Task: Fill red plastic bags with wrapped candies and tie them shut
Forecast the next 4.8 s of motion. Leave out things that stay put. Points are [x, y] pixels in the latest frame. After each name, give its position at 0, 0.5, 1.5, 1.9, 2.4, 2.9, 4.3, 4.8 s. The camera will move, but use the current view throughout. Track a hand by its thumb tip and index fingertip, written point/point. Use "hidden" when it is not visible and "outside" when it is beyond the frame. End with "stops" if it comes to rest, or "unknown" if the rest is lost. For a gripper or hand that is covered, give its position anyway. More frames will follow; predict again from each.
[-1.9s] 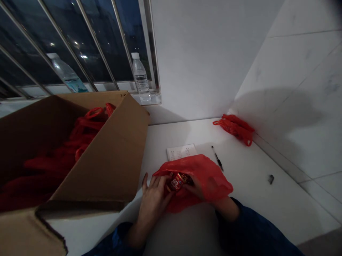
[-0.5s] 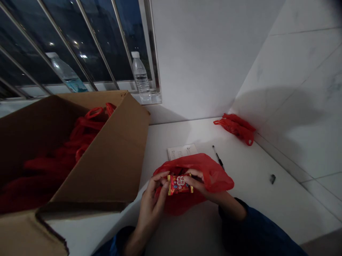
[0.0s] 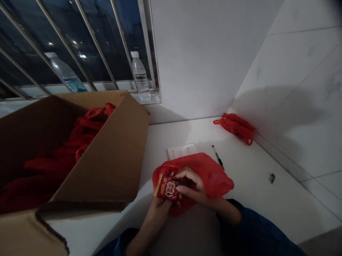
red candy packet with gold edges: [168, 188] [169, 191] [182, 182] [179, 178] [179, 180] [180, 180] [181, 181] [183, 182]
right hand: [179, 188]/[176, 179] [179, 188]/[179, 185] [182, 178]/[179, 180] [185, 175]/[182, 178] [185, 176]/[177, 174] [191, 170]/[186, 182] [192, 170]/[188, 182] [188, 174]/[186, 183]

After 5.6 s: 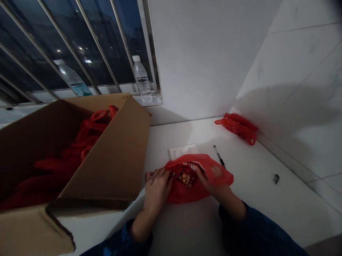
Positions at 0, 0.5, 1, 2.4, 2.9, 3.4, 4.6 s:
left hand: [171, 178]/[173, 174] [172, 179]/[172, 174] [174, 174]/[173, 167] [177, 179]/[179, 168] [175, 179]/[177, 168] [174, 185]/[178, 174] [146, 124]/[146, 111]
right hand: [195, 168]/[192, 165] [193, 172]/[191, 169] [191, 171]/[185, 170] unknown

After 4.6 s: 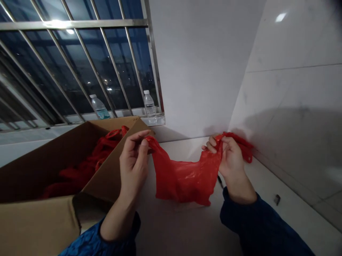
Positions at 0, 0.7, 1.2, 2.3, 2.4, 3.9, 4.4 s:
red plastic bag: [185, 179] [187, 184] [191, 188] [187, 187] [186, 186] [177, 170] [177, 181]
left hand: [148, 141]/[149, 132] [174, 143]/[175, 135] [190, 163]/[179, 140] [184, 157]/[184, 156] [181, 155]/[179, 155] [178, 154]/[180, 153] [177, 150]/[178, 160]
right hand: [218, 137]/[217, 142] [195, 156]/[195, 137] [192, 147]/[181, 155] [188, 160]/[191, 161] [190, 159]/[191, 162] unknown

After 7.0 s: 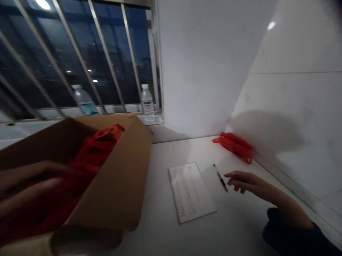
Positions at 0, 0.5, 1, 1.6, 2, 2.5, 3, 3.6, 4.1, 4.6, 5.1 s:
red plastic bag: [235, 148] [232, 143] [214, 168] [192, 196] [188, 185] [188, 186] [190, 182] [194, 185] [201, 183] [197, 188] [194, 185]
right hand: [232, 182]/[224, 178] [235, 153]/[235, 149] [222, 150]/[222, 155] [200, 173]/[197, 175] [201, 173]/[203, 173] [196, 178]/[198, 174] [216, 173]/[218, 176] [204, 176]/[204, 178] [211, 168]/[209, 156] [204, 196]/[200, 182] [203, 190]/[200, 177]

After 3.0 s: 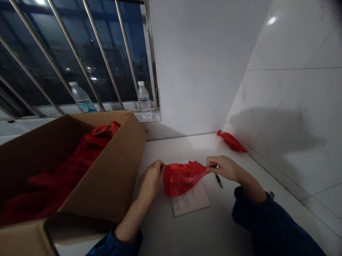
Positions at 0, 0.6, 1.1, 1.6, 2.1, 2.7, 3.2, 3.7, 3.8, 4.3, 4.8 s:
red plastic bag: [183, 178] [186, 181] [191, 179] [188, 184] [186, 181] [189, 181] [189, 179] stops
red candy with white patterned label: hidden hidden hidden hidden hidden [193, 179] [192, 178] [188, 175] [187, 174] [183, 173] [182, 174]
left hand: [163, 168]/[165, 170] [177, 173]/[179, 172] [186, 185]/[191, 172] [180, 192]/[175, 204] [189, 199]/[174, 193] [180, 189]/[173, 185] [172, 185]/[177, 177] [177, 180]/[177, 168] [179, 176]/[179, 168] [175, 171]/[175, 176] [175, 174]/[174, 178]
right hand: [208, 170]/[210, 172] [197, 172]/[196, 174] [202, 164]/[201, 153] [196, 192]/[192, 178] [195, 186]/[193, 174] [198, 179]/[193, 177] [195, 176]/[192, 180] unknown

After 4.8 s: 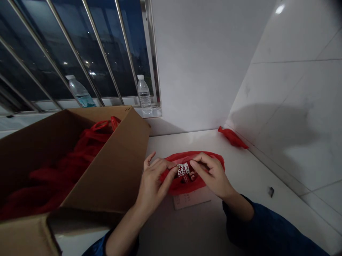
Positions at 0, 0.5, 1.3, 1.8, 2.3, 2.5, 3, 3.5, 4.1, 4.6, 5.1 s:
red candy with white patterned label: [183, 169] [184, 169] [181, 164] [183, 161] [186, 165] [183, 168] [186, 172] [187, 170] [193, 171] hidden hidden
left hand: [176, 169]/[175, 173] [176, 166]/[173, 175] [173, 162]/[170, 171] [176, 165]/[174, 178] [178, 169]/[176, 176] [174, 165]/[174, 169] [178, 170]/[176, 175] [177, 167]/[177, 170] [182, 190]/[178, 189] [180, 188]/[175, 194] [176, 190]/[172, 191]
right hand: [191, 164]/[191, 168] [193, 162]/[195, 170] [190, 164]/[192, 169] [193, 161]/[193, 172] [193, 161]/[193, 166] [192, 164]/[192, 171] [188, 167]/[188, 170] [189, 165]/[189, 170] [197, 167]/[195, 171] [187, 183]/[185, 171] [195, 173]/[193, 175]

